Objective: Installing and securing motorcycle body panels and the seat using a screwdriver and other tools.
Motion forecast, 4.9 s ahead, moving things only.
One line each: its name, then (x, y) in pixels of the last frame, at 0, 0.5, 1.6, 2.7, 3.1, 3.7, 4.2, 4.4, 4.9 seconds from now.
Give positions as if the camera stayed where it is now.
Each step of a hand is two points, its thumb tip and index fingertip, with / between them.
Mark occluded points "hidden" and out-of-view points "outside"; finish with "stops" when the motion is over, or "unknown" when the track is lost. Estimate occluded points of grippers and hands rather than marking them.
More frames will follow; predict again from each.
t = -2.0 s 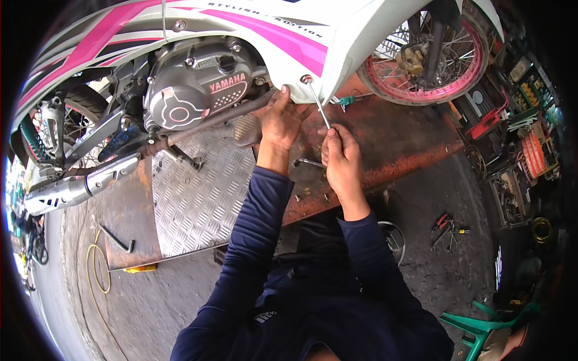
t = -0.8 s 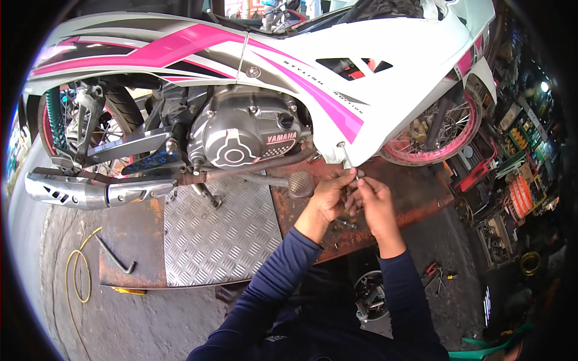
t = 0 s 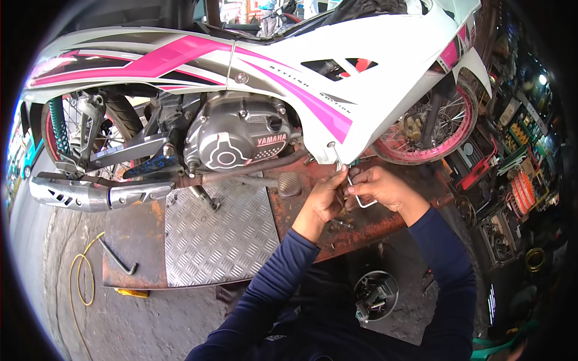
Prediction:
long silver hex key: (350, 180) (352, 178) (355, 176) (354, 178) (353, 180) (348, 172) (348, 170) (346, 175) (307, 204)
left hand: (346, 168)/(357, 170) (346, 166)/(355, 171) (362, 196)/(367, 198) (362, 181)/(358, 192) (359, 175)/(354, 187) (354, 174)/(358, 186) (352, 170)/(358, 182) (346, 188)/(348, 198) (322, 208)/(328, 221)
right hand: (352, 188)/(348, 193) (352, 184)/(348, 191) (359, 180)/(355, 176) (377, 201)/(372, 193) (359, 200)/(352, 210) (351, 209)/(352, 205) (348, 201)/(350, 199) (339, 228)/(342, 217) (340, 257)/(341, 248)

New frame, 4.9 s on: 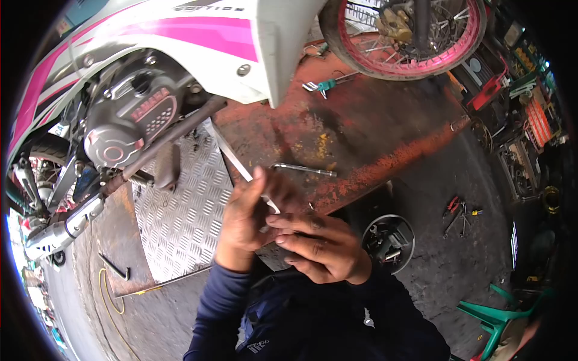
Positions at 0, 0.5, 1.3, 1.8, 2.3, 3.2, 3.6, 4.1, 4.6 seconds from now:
long silver hex key: (242, 169) hidden hidden (230, 179) (230, 179) hidden hidden hidden hidden
shorter silver hex key: hidden hidden hidden (365, 212) (309, 241) (260, 243) hidden hidden hidden
small silver bolt: hidden (310, 205) (310, 205) (310, 205) (289, 212) (238, 228) (120, 76) hidden hidden
left hand: (264, 171)/(279, 186) (269, 93)/(268, 90) (292, 68)/(290, 60) (304, 219)/(304, 212) (286, 211)/(284, 205) (219, 223)/(232, 219) (56, 67)/(71, 67) unknown
right hand: (294, 248)/(292, 234) (360, 154)/(368, 169) (357, 157)/(368, 174) (362, 215)/(358, 207) (326, 259)/(322, 250) (293, 256)/(289, 245) unknown

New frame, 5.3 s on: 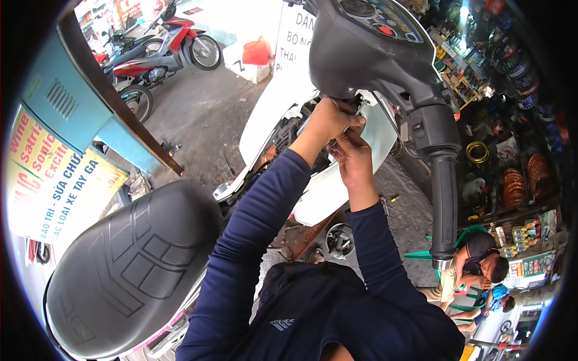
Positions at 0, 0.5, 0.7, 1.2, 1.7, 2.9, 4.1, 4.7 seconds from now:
left hand: (358, 120)/(352, 113) (364, 118)/(357, 112) (365, 111)/(359, 106) (342, 98)/(343, 106) (331, 138)/(334, 148) (338, 140)/(341, 140) (319, 289)/(315, 291) (382, 150)/(379, 153)
right hand: (339, 131)/(336, 125) (345, 128)/(344, 123) (346, 128)/(344, 122) (348, 119)/(344, 115) (350, 118)/(341, 112) (351, 118)/(345, 111) (396, 280)/(396, 279) (423, 193)/(424, 194)

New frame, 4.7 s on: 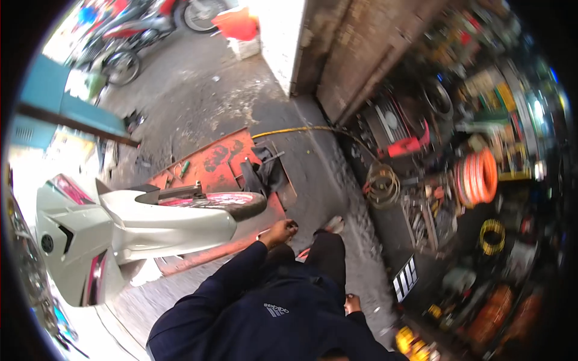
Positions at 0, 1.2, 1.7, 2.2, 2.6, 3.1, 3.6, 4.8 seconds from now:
long black-handled screwdriver: hidden (157, 143) (149, 157) (154, 164) (155, 158) (122, 130) (146, 105) (204, 163)
small dark screw: hidden hidden hidden (176, 188) hidden hidden hidden (189, 179)
left hand: (297, 227)/(297, 226) (224, 124)/(227, 125) (161, 199)/(157, 201) (174, 193)/(174, 195) (176, 188)/(177, 190) (157, 155)/(157, 156) (172, 124)/(172, 124) (184, 170)/(185, 174)
right hand: (345, 294)/(344, 297) (245, 65)/(249, 65) (179, 136)/(178, 134) (186, 152)/(179, 153) (187, 149)/(187, 148) (168, 114)/(167, 120) (202, 106)/(202, 108) (229, 149)/(229, 152)

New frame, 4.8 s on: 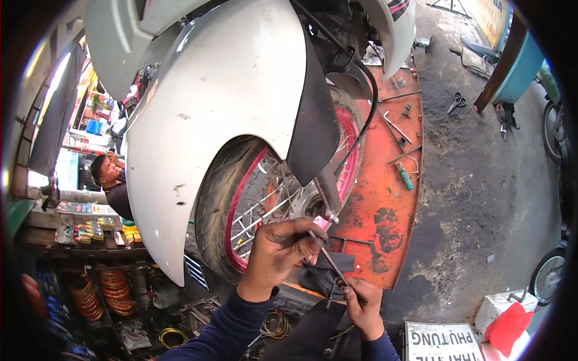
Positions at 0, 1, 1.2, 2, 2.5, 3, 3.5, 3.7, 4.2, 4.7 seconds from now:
long black-handled screwdriver: (332, 264) (273, 116) (298, 110) (281, 101) (268, 119) (251, 144) (258, 147) (261, 148) (260, 141) (212, 164)
small dark screw: (311, 233) (192, 35) hidden hidden hidden hidden hidden hidden (175, 32) (144, 32)
left hand: (319, 246)/(325, 231) (190, 182)/(199, 157) (161, 142)/(184, 97) (187, 98)/(201, 68) (218, 108)/(227, 117) (147, 77)/(154, 78) (162, 69)/(155, 101) (163, 73)/(160, 97) (146, 71)/(141, 86) (130, 72)/(124, 112)
right hand: (344, 289)/(345, 283) (282, 185)/(286, 177) (282, 180)/(287, 173) (251, 167)/(259, 172) (254, 165)/(250, 169) (284, 221)/(285, 200) (297, 210)/(292, 194) (285, 208)/(297, 195) (304, 228)/(312, 208) (291, 250)/(264, 233)

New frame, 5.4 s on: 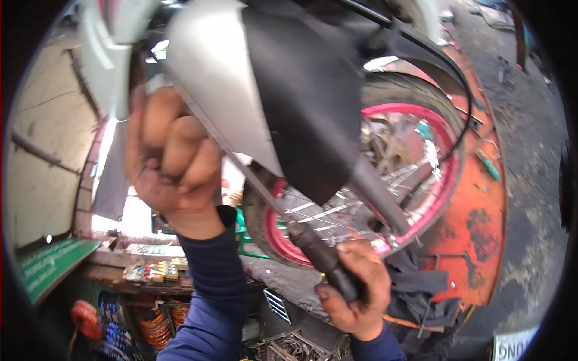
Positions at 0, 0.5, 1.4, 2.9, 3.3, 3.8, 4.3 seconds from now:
long black-handled screwdriver: (262, 190) (335, 308) (345, 278) (249, 167) (235, 175) (238, 181) (315, 216)
small dark screw: hidden hidden hidden (126, 97) (117, 81) hidden hidden
left hand: (137, 99)/(137, 151) (309, 262)/(335, 244) (197, 253)/(240, 219) (114, 110)/(149, 57) (129, 114)/(154, 79) (134, 100)/(160, 102) (147, 84)/(193, 35)
right hand: (309, 286)/(337, 247) (373, 350)/(384, 329) (435, 314)/(442, 282) (314, 274)/(323, 253) (285, 285)/(293, 257) (262, 314)/(275, 280) (290, 308)/(315, 286)

